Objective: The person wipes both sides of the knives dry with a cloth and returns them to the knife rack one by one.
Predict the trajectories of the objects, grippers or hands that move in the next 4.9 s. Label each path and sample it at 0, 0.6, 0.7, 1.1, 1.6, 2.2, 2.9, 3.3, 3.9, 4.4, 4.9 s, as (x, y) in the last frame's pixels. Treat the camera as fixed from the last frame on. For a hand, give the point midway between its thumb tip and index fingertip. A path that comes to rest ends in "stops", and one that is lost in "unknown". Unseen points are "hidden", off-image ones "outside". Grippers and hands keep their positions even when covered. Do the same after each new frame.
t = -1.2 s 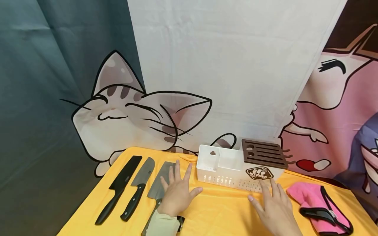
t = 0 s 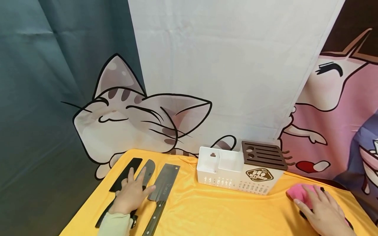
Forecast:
all-black kitchen knife: (120, 183) (120, 183) (120, 183) (120, 183) (120, 183) (122, 184) (123, 184) (122, 182) (118, 176) (123, 171) (133, 168)
pink cloth with black trim: (313, 200) (313, 200) (313, 200) (313, 200) (313, 207) (311, 206) (311, 204) (311, 204) (323, 199) (327, 198) (321, 194)
left hand: (150, 177) (130, 178) (127, 179) (119, 188) (117, 197) (113, 202) (113, 207) (112, 203) (109, 197) (112, 193) (121, 191)
right hand: (301, 194) (317, 195) (317, 197) (315, 196) (311, 198) (312, 202) (313, 203) (315, 202) (333, 197) (341, 198) (334, 196)

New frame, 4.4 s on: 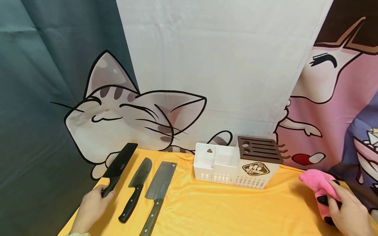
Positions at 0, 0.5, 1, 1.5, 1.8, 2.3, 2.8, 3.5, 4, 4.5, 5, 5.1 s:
all-black kitchen knife: (115, 172) (124, 169) (134, 168) (145, 168) (153, 172) (166, 178) (177, 183) (194, 192) (201, 195) (205, 196) (212, 198) (212, 198)
pink cloth with black trim: (322, 191) (316, 187) (319, 186) (313, 182) (299, 182) (278, 184) (261, 188) (238, 190) (229, 193) (221, 197) (219, 199) (218, 199)
left hand: (109, 193) (118, 191) (127, 189) (137, 191) (144, 195) (156, 201) (164, 206) (177, 214) (185, 217) (190, 217) (196, 217) (196, 217)
right hand: (336, 189) (329, 188) (332, 187) (325, 186) (312, 188) (288, 194) (267, 200) (248, 201) (238, 204) (229, 207) (220, 209) (219, 209)

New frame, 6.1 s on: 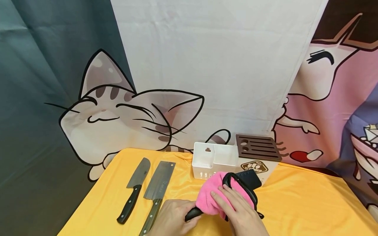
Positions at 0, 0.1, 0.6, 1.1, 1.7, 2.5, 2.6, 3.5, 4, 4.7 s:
pink cloth with black trim: (223, 195) (223, 195) (223, 193) (232, 189) (243, 185) (250, 184) (250, 184) (243, 196) (235, 198) (231, 198)
left hand: (199, 216) (198, 216) (198, 216) (199, 214) (198, 214) (195, 211) (195, 211) (195, 209) (195, 210) (199, 214)
right hand: (210, 216) (210, 210) (221, 198) (230, 191) (241, 188) (247, 189) (247, 190) (238, 206) (225, 209) (218, 208)

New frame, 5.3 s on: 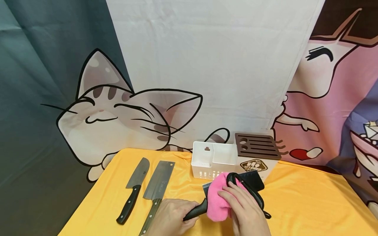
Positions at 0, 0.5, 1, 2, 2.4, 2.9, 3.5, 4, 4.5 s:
all-black kitchen knife: (217, 196) (218, 198) (218, 198) (214, 196) (211, 193) (207, 189) (210, 188) (210, 191) (211, 193)
pink cloth with black trim: (229, 196) (231, 194) (235, 191) (248, 185) (248, 186) (242, 191) (223, 203) (235, 197) (233, 198)
left hand: (197, 215) (198, 217) (199, 217) (195, 214) (193, 210) (190, 208) (190, 207) (192, 208) (194, 207)
right hand: (223, 200) (226, 197) (234, 195) (249, 188) (250, 190) (240, 198) (223, 210) (242, 202) (239, 203)

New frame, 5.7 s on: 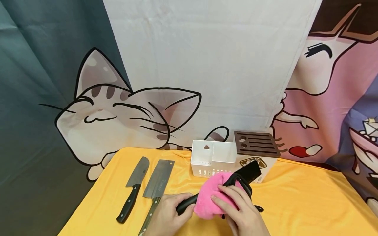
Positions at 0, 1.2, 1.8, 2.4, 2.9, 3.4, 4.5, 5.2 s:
all-black kitchen knife: (211, 192) (216, 196) (215, 194) (209, 187) (207, 185) (209, 185) (215, 192) (218, 195)
pink cloth with black trim: (220, 195) (245, 180) (253, 177) (240, 181) (229, 192) (220, 199) (230, 190) (251, 180)
left hand: (195, 204) (198, 207) (195, 204) (191, 200) (190, 198) (193, 199) (198, 207) (200, 207)
right hand: (217, 206) (248, 185) (257, 180) (243, 187) (231, 199) (221, 207) (232, 196) (255, 181)

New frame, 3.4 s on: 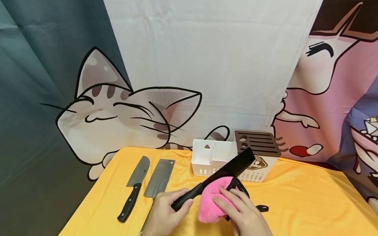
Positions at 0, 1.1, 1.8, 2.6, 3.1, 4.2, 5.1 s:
all-black kitchen knife: (210, 184) (216, 192) (218, 194) (215, 190) (211, 185) (206, 178) (211, 135)
pink cloth with black trim: (220, 199) (230, 189) (251, 179) (257, 177) (246, 180) (232, 190) (233, 190)
left hand: (194, 199) (199, 206) (200, 206) (196, 201) (195, 199) (188, 193) (186, 141)
right hand: (222, 206) (232, 196) (256, 180) (262, 179) (251, 183) (236, 194) (237, 193)

